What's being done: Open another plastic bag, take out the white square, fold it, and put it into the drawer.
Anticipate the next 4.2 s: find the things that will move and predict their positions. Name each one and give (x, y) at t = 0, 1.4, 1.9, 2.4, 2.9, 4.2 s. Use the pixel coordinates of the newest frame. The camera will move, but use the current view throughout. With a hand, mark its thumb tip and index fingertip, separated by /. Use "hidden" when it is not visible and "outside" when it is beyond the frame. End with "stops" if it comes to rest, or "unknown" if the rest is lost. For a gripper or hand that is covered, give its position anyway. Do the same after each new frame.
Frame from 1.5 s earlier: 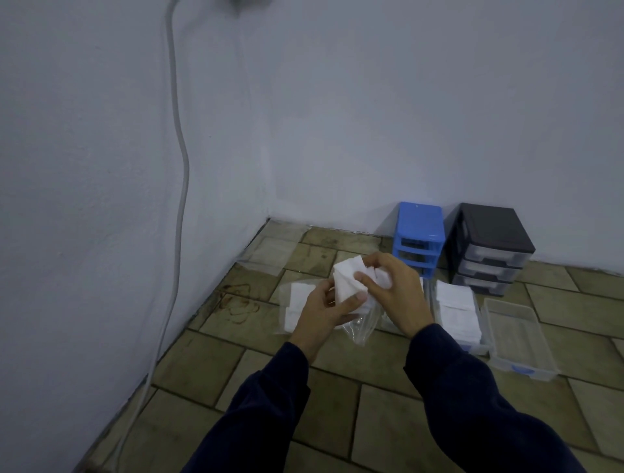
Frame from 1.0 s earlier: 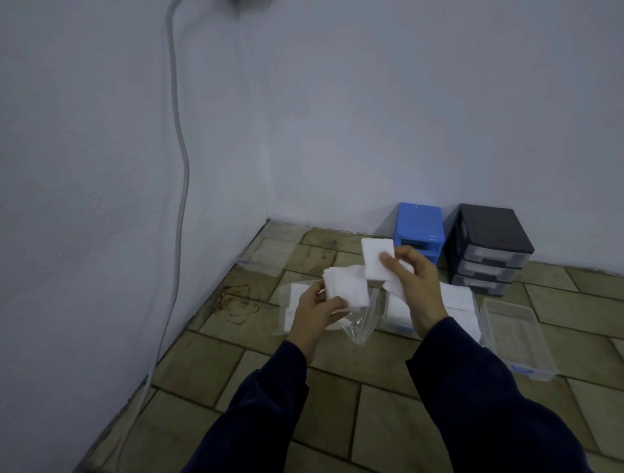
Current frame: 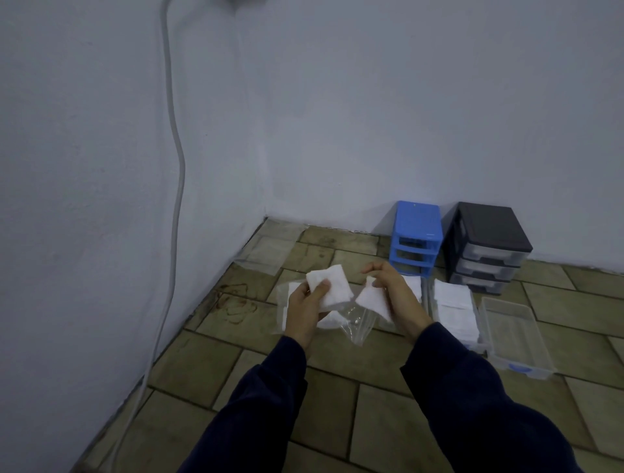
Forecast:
stack of white squares: (331, 287) (413, 278) (516, 309) (529, 335) (524, 345) (518, 343)
left hand: (328, 282)/(328, 278) (406, 284)/(402, 267) (499, 298)/(485, 275) (501, 316)/(500, 299) (505, 329)/(503, 303) (413, 302)/(413, 278)
right hand: (365, 280)/(361, 272) (416, 282)/(418, 265) (516, 302)/(511, 287) (523, 325)/(510, 317) (513, 342)/(498, 310) (486, 338)/(487, 344)

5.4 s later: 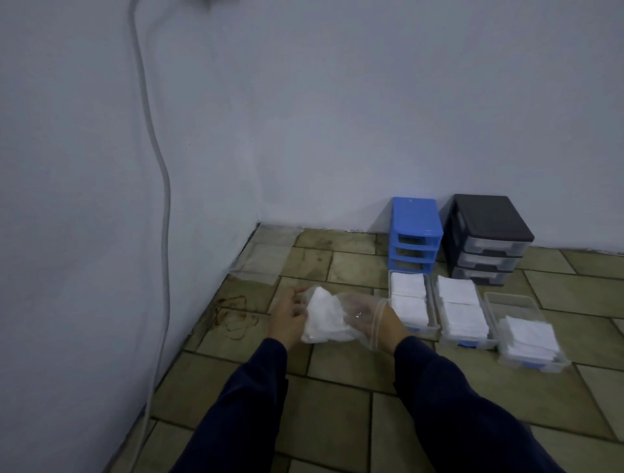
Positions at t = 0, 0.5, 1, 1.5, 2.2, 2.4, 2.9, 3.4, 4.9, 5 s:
clear plastic zip bag: (343, 317) (348, 318) (354, 314) (357, 316) (329, 306) (335, 302) (345, 297) (343, 316) stops
bunch of white squares: (326, 317) (327, 316) (337, 309) (340, 313) (385, 287) (393, 277) (397, 253) (365, 273) (352, 279) (351, 278)
left hand: (306, 311)/(309, 292) (314, 304)/(312, 287) (323, 296)/(322, 282) (324, 297)/(318, 283) (287, 305)/(277, 295) (294, 305)/(282, 288) (304, 305)/(310, 286) (334, 273)/(331, 271) (319, 275)/(316, 272) (323, 276)/(319, 271)
right hand: (349, 317)/(347, 298) (336, 325)/(335, 315) (347, 302)/(346, 291) (348, 298)/(345, 291) (381, 284)/(381, 276) (389, 275)/(390, 263) (398, 252)/(395, 241) (365, 269)/(355, 262) (360, 268)/(357, 269) (353, 267)/(354, 266)

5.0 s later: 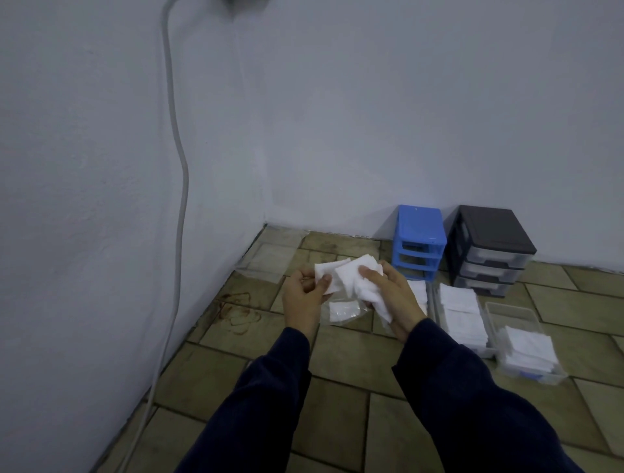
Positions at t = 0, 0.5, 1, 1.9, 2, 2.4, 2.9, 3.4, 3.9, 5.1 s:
left hand: (327, 275)/(324, 271) (335, 275)/(344, 270) (328, 268)/(340, 268) (324, 283)/(337, 282) (340, 281)/(343, 279) (342, 286)/(342, 283) (339, 283)/(346, 288) (334, 280)/(341, 287) (339, 280)/(347, 284) (325, 273)/(329, 267)
right hand: (358, 268)/(358, 267) (349, 266)/(349, 275) (349, 266)/(353, 277) (357, 275)/(359, 256) (356, 275)/(357, 258) (355, 282)/(347, 265) (349, 279)/(355, 267) (353, 279)/(356, 277) (358, 280)/(368, 284) (349, 286)/(361, 277)

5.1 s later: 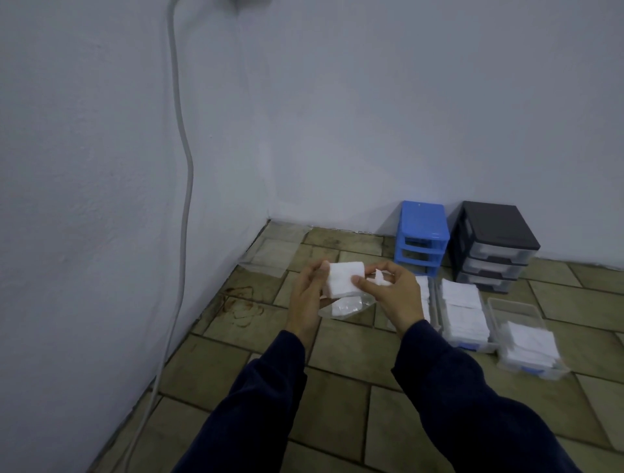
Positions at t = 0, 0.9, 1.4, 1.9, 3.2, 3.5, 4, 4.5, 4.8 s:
clear plastic zip bag: (349, 306) (349, 306) (349, 306) (349, 306) (349, 306) (349, 306) (356, 290) (346, 299) (345, 298)
bunch of white squares: (347, 279) (359, 284) (357, 282) (345, 286) (347, 291) (345, 295) (317, 304) (324, 321) (323, 323)
left hand: (328, 267)/(332, 261) (339, 271)/(351, 275) (348, 272)/(357, 270) (338, 278)/(340, 265) (340, 289)/(346, 278) (335, 279)/(343, 279) (315, 300)/(307, 291) (319, 318)/(311, 304) (319, 320)/(309, 303)
right hand: (352, 280)/(364, 271) (367, 269)/(364, 263) (361, 273)/(367, 267) (357, 275)/(370, 284) (350, 285)/(343, 274) (346, 287)/(336, 275) (387, 287)/(389, 273) (373, 301)/(369, 301) (355, 304)/(360, 301)

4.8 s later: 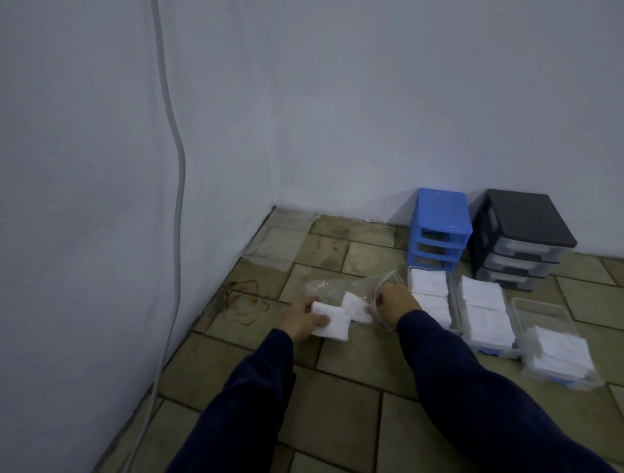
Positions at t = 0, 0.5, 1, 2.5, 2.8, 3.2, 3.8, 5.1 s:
clear plastic zip bag: (355, 296) (374, 286) (364, 332) (325, 321) stops
bunch of white squares: (331, 321) (328, 314) (350, 298) (423, 285) (466, 288) (524, 307) (564, 289) (549, 315)
single white square: (357, 307) (396, 281) (383, 317) hidden hidden hidden hidden hidden
left hand: (327, 319)/(316, 299) (324, 309)/(316, 299) (345, 294)/(342, 284) (407, 271)/(417, 270) (486, 300)/(452, 268) (515, 324)/(532, 303) (536, 281)/(530, 268) (477, 288)/(488, 277)
right hand: (366, 301)/(370, 298) (407, 275)/(409, 280) (382, 303)/(387, 309) (426, 283)/(427, 279) (476, 290)/(483, 285) (541, 325)/(552, 306) (589, 295)/(600, 277) (566, 337)/(531, 296)

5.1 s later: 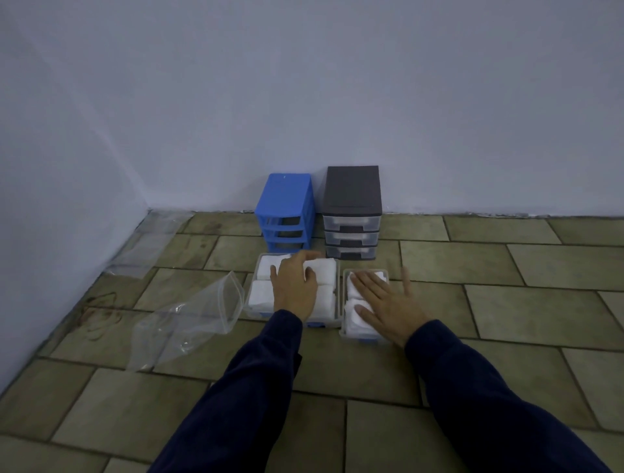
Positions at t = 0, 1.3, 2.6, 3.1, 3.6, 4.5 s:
folded white square: hidden (359, 317) (312, 300) (247, 295) (228, 292) (225, 297)
left hand: (303, 267)/(316, 254) (291, 278)/(298, 262) (265, 290)/(264, 267) (238, 297)/(246, 275) (240, 288)/(243, 283) (237, 287)/(246, 272)
right hand: (356, 302)/(354, 266) (357, 305)/(354, 289) (330, 282)/(324, 274) (284, 278)/(282, 269) (268, 277)/(268, 273) (259, 284)/(262, 254)

